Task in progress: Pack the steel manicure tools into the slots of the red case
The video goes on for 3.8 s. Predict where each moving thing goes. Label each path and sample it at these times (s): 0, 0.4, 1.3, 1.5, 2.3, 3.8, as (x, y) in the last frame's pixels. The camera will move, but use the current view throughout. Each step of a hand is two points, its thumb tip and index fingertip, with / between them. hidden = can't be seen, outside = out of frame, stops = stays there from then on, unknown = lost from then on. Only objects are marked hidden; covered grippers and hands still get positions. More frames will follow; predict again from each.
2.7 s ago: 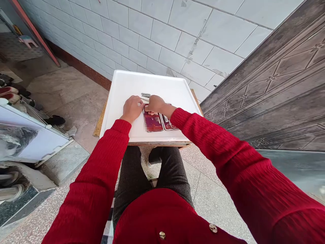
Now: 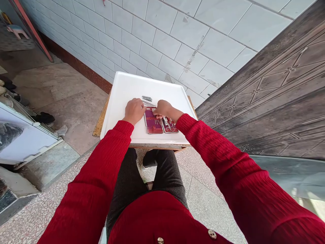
slim steel manicure stick: (155, 117) (155, 118) (155, 119) (155, 116) (147, 104) hidden
right hand: (154, 116)/(155, 115) (155, 117)/(155, 116) (154, 112)/(156, 113) (154, 110)/(155, 110) (144, 102)/(142, 103) (155, 114)/(155, 115)

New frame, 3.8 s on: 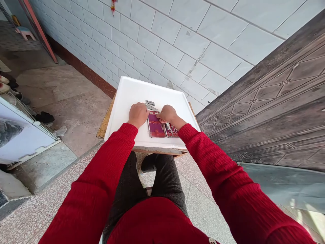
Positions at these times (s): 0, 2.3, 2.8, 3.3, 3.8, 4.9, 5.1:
flat steel tweezers: hidden hidden hidden hidden (172, 121) (173, 109) (171, 109)

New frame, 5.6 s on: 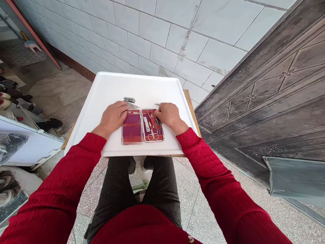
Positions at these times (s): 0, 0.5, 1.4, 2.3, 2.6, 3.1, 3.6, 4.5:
steel cuticle nipper: (155, 119) (159, 104) stops
large steel nail clipper: (147, 124) (147, 124) (147, 124) (147, 124) (147, 124) (147, 124) (148, 124) (156, 107)
thin steel manicure pick: hidden (159, 120) (158, 119) (156, 100) hidden hidden hidden hidden
right hand: (158, 111)/(159, 113) (167, 99)/(164, 103) (151, 115)/(157, 117) (158, 100)/(158, 103) (153, 106)/(154, 109) (146, 125)/(151, 128) (151, 128)/(154, 130) (158, 107)/(161, 110)

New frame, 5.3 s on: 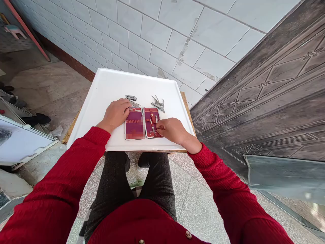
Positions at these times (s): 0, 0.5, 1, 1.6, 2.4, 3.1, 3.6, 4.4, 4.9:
small steel scissors: (154, 131) (153, 131) (159, 127) (164, 105) hidden hidden hidden hidden hidden
right hand: (159, 131)/(158, 133) (160, 132)/(161, 135) (166, 133)/(166, 135) (168, 108)/(167, 109) (156, 118)/(158, 120) (157, 123)/(156, 121) (153, 117)/(154, 117) (154, 121)/(154, 119) (153, 114)/(154, 113)

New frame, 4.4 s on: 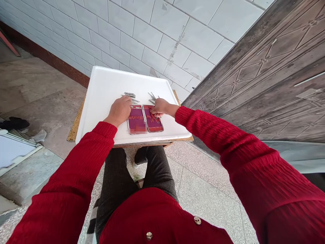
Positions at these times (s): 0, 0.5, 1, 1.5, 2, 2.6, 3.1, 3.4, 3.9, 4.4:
thin steel manicure pick: (155, 115) (156, 114) (163, 101) stops
left hand: (128, 107)/(133, 109) (128, 107)/(133, 109) (128, 106)/(133, 107) (128, 105)/(132, 108) (121, 103)/(125, 103) (129, 126)/(129, 123) (129, 126)/(129, 124) (129, 128)/(130, 127) (129, 129)/(129, 129) (124, 107)/(125, 110)
right hand: (153, 116)/(153, 114) (152, 109)/(154, 108) (162, 101)/(162, 102) (163, 98)/(165, 101) (162, 99)/(162, 102) (162, 99)/(161, 103) (157, 114)/(157, 113) (158, 115)/(156, 114) (158, 117)/(157, 117) (143, 105)/(140, 107)

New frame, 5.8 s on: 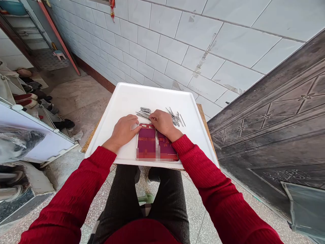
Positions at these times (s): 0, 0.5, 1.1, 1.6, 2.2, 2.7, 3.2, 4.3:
right hand: (153, 118)/(148, 120) (154, 118)/(149, 119) (154, 117)/(151, 119) (152, 119)/(151, 121) (155, 117)/(151, 120) (156, 115)/(153, 117) (154, 117)/(150, 118) (153, 114)/(146, 111)

